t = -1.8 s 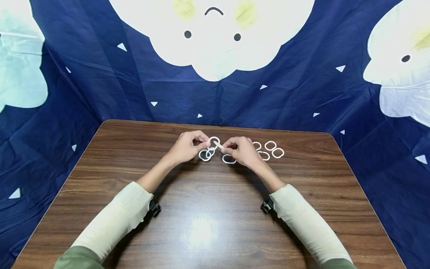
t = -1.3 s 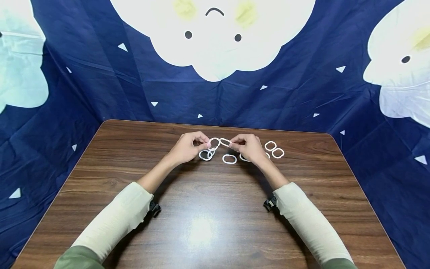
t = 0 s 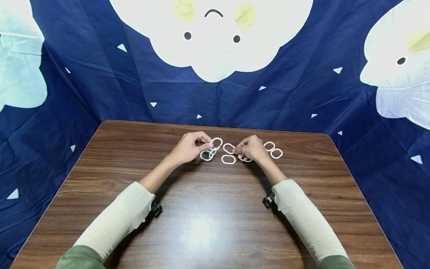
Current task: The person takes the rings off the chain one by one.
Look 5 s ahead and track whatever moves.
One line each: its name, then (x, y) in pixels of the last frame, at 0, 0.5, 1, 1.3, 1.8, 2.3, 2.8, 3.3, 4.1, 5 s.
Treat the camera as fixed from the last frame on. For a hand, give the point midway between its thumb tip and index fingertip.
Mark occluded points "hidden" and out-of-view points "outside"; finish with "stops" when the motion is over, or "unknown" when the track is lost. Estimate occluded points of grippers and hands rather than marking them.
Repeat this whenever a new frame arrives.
left hand: (206, 145) (207, 145) (207, 145) (207, 145) (207, 146) (208, 146) (208, 146) (204, 148) (206, 155) (206, 152)
right hand: (229, 151) (228, 146) (221, 144) (218, 141) (215, 143) stops

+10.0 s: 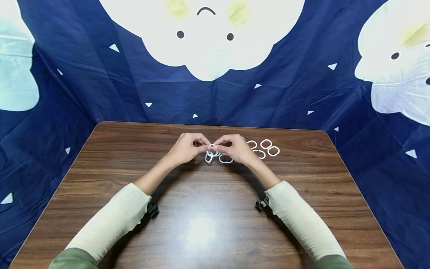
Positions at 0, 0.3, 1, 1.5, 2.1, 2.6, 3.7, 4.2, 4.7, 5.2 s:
white plastic chain ring: (209, 157) (209, 157) (212, 154) (214, 151) (215, 152) (212, 151) (210, 149) stops
right hand: (207, 147) (208, 147) (208, 142) (210, 137) (210, 137) (213, 136) (216, 144) (213, 146) stops

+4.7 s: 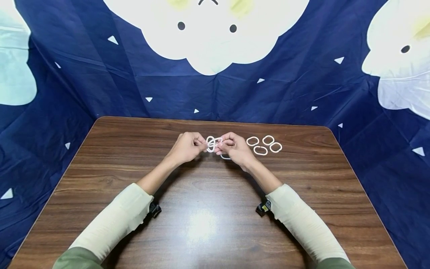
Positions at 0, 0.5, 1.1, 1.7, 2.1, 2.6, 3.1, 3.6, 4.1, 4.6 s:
white plastic chain ring: (217, 142) (219, 144) (229, 141) (243, 144) (244, 153) (241, 161) stops
white plastic chain ring: (210, 144) (210, 144) (204, 145) (202, 146) (199, 148) stops
left hand: (201, 147) (201, 146) (196, 146) (193, 146) (189, 149) (189, 152) (190, 151) (189, 151) (190, 151) (186, 149)
right hand: (213, 144) (214, 143) (227, 140) (243, 144) (243, 152) (241, 161) (240, 162) (241, 161) (242, 162) (247, 161)

